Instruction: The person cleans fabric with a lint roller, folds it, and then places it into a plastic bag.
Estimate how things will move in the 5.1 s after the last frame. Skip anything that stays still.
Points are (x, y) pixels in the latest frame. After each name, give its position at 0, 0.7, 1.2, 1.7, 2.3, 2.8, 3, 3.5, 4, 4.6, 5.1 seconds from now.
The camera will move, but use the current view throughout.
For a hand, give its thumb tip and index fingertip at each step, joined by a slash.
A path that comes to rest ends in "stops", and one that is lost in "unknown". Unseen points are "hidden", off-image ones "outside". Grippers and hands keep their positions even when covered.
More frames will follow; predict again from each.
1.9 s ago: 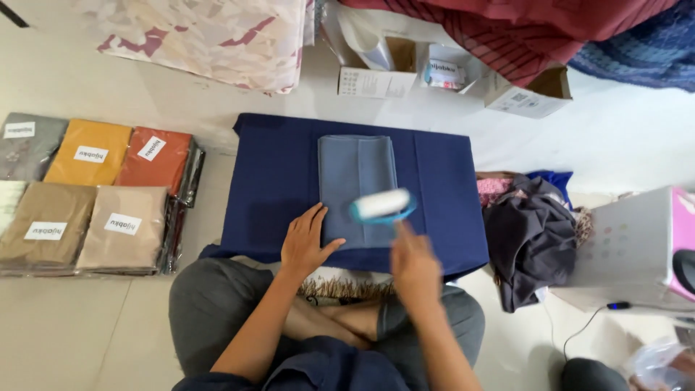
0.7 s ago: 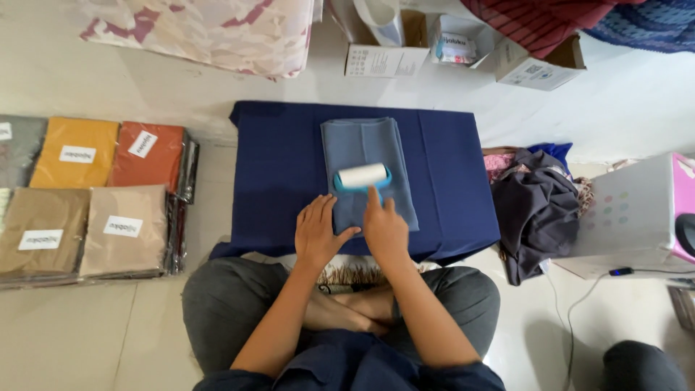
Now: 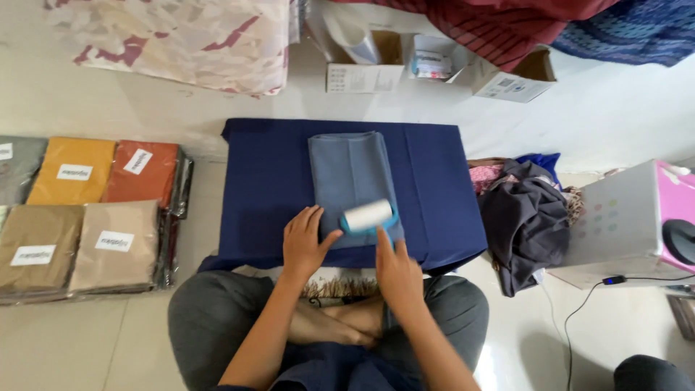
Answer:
blue lint roller with white roll: (370, 220) (362, 136) (389, 231) (367, 136) (329, 158) (354, 213) (381, 251) (379, 172) (530, 110) stops
folded gray-blue fabric: (354, 185) (354, 185) (354, 185) (354, 185) (354, 185) (354, 185) (354, 185) (354, 185) (354, 185) (354, 185) (344, 211)
left hand: (341, 231)/(322, 210) (356, 213)/(333, 185) (339, 205)/(333, 187) (354, 210)/(330, 184) (339, 227)/(314, 199) (331, 224)/(313, 204) (332, 227)/(315, 206) (331, 228)/(317, 208) (331, 232)/(317, 210) (333, 265)/(326, 223) (321, 268)/(328, 255)
right hand: (379, 249)/(378, 226) (364, 159)/(368, 142) (394, 265)/(397, 243) (374, 152)/(376, 138) (334, 183)/(334, 162) (367, 240)/(361, 220) (395, 279)/(389, 259) (377, 194)/(381, 176) (504, 148)/(518, 129) (432, 176)/(444, 152) (381, 256)/(367, 240)

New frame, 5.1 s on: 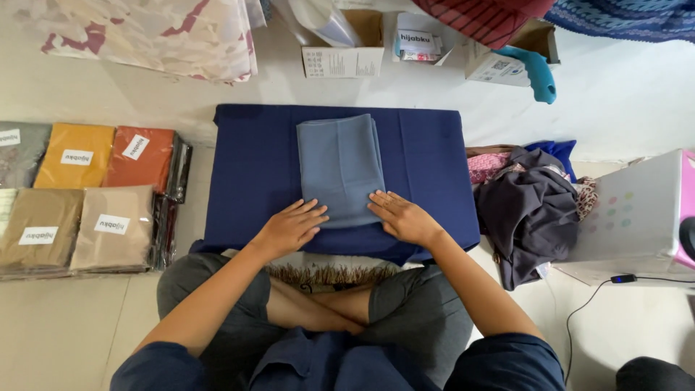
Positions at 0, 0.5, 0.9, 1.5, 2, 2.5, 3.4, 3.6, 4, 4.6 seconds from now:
folded gray-blue fabric: (341, 172) (340, 194) (343, 186) (350, 187) (356, 194) (349, 186) (367, 163) (395, 168) stops
left hand: (319, 230)/(327, 218) (309, 200)/(305, 203) (315, 159)/(304, 165) (334, 160)/(316, 162) (333, 208)/(321, 199) (330, 175)/(313, 179) (335, 127)/(329, 115) (320, 46)/(302, 14) outside (291, 159)/(294, 165)
right hand: (380, 221)/(367, 204) (388, 208)/(387, 209) (377, 161)/(382, 164) (375, 162)/(385, 164) (392, 211)/(394, 202) (386, 174)/(394, 182) (372, 166)/(360, 151) (401, 161)/(391, 147) (397, 154)/(390, 138) (396, 153)/(390, 140)

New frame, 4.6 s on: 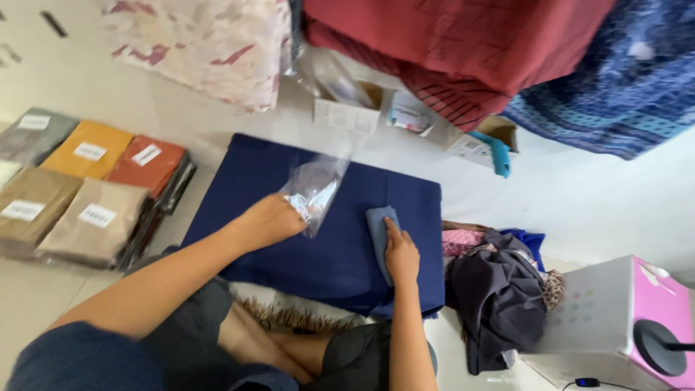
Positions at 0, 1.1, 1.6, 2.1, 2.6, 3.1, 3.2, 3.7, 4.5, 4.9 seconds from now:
folded gray-blue fabric: (383, 243) (384, 256) (377, 271) (385, 259) (354, 258) (365, 258) (368, 259) (376, 267) (373, 261) (339, 239)
clear plastic bag: (318, 187) (306, 244) (302, 245) (296, 242) (294, 241) (295, 237) (295, 237) (290, 207) (268, 219) (275, 222)
left hand: (295, 219)/(296, 225) (318, 258)/(320, 250) (335, 254)/(334, 251) (329, 246)/(329, 247) (329, 244)/(329, 244) (328, 237)/(328, 238) (328, 233)/(328, 231) (300, 182)/(298, 182) (289, 248)/(277, 244) (312, 227)/(311, 225)
right hand: (390, 233)/(386, 219) (390, 249)/(381, 238) (384, 269)/(371, 256) (393, 248)/(385, 236) (361, 246)/(358, 235) (374, 250)/(371, 237) (377, 250)/(374, 236) (383, 260)/(382, 242) (381, 252)/(377, 238) (343, 234)/(336, 220)

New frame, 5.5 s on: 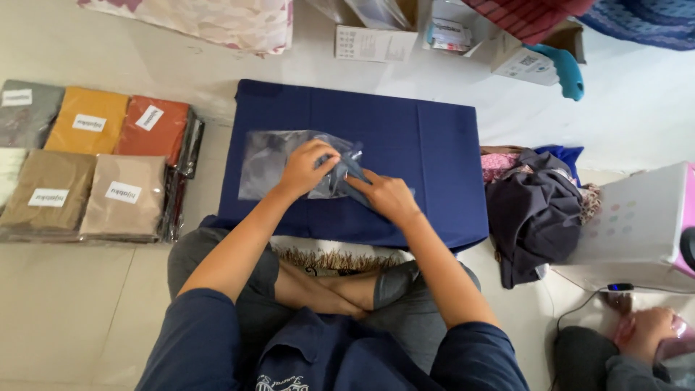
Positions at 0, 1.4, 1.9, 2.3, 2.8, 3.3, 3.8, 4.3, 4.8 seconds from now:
folded gray-blue fabric: (361, 185) (362, 189) (365, 176) (369, 176) (368, 179) (369, 181) (368, 180) (368, 182) (360, 170)
clear plastic bag: (301, 165) (333, 149) (331, 151) (337, 151) (334, 151) (334, 150) (337, 151) (344, 154) (336, 146)
left hand: (339, 158)/(338, 157) (333, 168)/(315, 173) (355, 181)/(338, 176) (335, 177)/(315, 178) (334, 181)/(313, 178) (329, 183)/(311, 182) (334, 187)/(312, 180) (342, 189)/(320, 167) (370, 185)/(377, 159)
right hand: (365, 185)/(349, 178) (365, 173)/(372, 166) (354, 165)/(351, 142) (353, 189)/(360, 155) (375, 194)/(371, 184) (343, 212)/(333, 184) (341, 206)/(324, 178) (368, 239)/(358, 199) (378, 216)/(365, 192)

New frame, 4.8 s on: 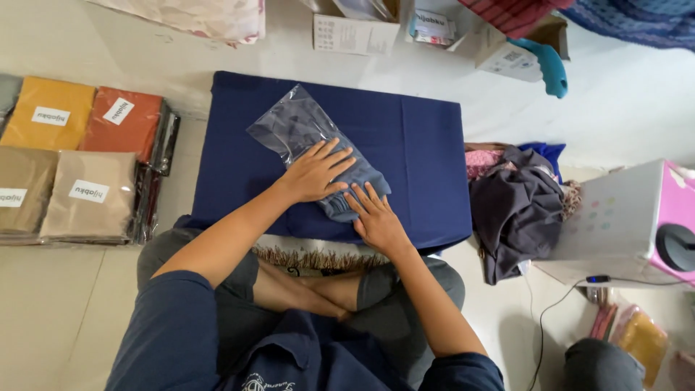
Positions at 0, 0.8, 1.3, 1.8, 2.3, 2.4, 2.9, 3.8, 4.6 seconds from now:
folded gray-blue fabric: (338, 172) (319, 164) (301, 148) (299, 161) (308, 158) (312, 157) (310, 153) (313, 129) (299, 133)
clear plastic bag: (313, 147) (302, 152) (302, 152) (308, 163) (316, 158) (318, 158) (317, 155) (330, 118) (303, 124)
left hand: (348, 187)/(355, 160) (337, 181)/(343, 155) (336, 184)/(338, 157) (349, 180)/(349, 151) (313, 150)/(311, 126) (313, 156)/(311, 130) (313, 160)/(309, 132) (316, 83)/(314, 85) (290, 105)/(283, 110)
right hand: (356, 219)/(343, 194) (338, 208)/(330, 192) (318, 191)/(312, 176) (344, 201)/(341, 199) (316, 161)/(332, 137) (309, 169)/(336, 143) (308, 173)/(338, 143) (375, 119)/(375, 116) (350, 82)/(351, 80)

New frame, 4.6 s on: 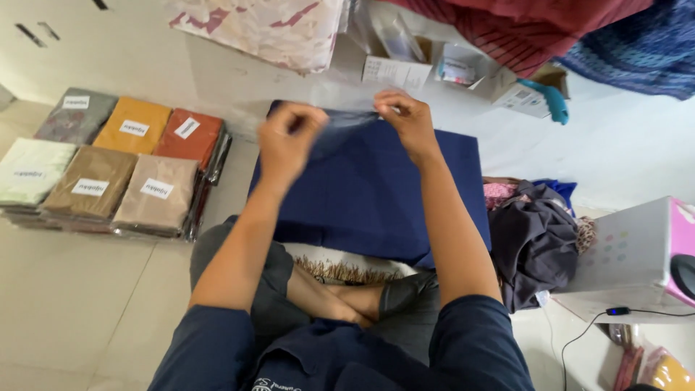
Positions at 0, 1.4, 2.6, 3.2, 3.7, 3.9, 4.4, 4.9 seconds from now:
folded gray-blue fabric: (335, 139) (353, 183) (380, 177) (376, 184) (354, 165) (353, 166) (355, 172) (353, 178)
clear plastic bag: (339, 133) (369, 186) (395, 178) (393, 186) (365, 171) (365, 170) (371, 175) (368, 181)
white hijabku label card: hidden hidden hidden (470, 178) (410, 182) (415, 173) (444, 189) (424, 184)
left hand: (330, 117)/(324, 121) (339, 173)/(326, 147) (312, 134)/(309, 125) (347, 164)/(345, 152) (366, 186)/(363, 173) (377, 192)/(377, 171) (373, 204)/(376, 193) (363, 209)/(368, 201)
right hand: (376, 107)/(377, 106) (393, 156)/(402, 135) (537, 75)/(532, 80) (473, 176)/(471, 177) (420, 188)/(426, 174) (423, 179)/(432, 168) (451, 197)/(463, 187) (429, 192)/(439, 184)

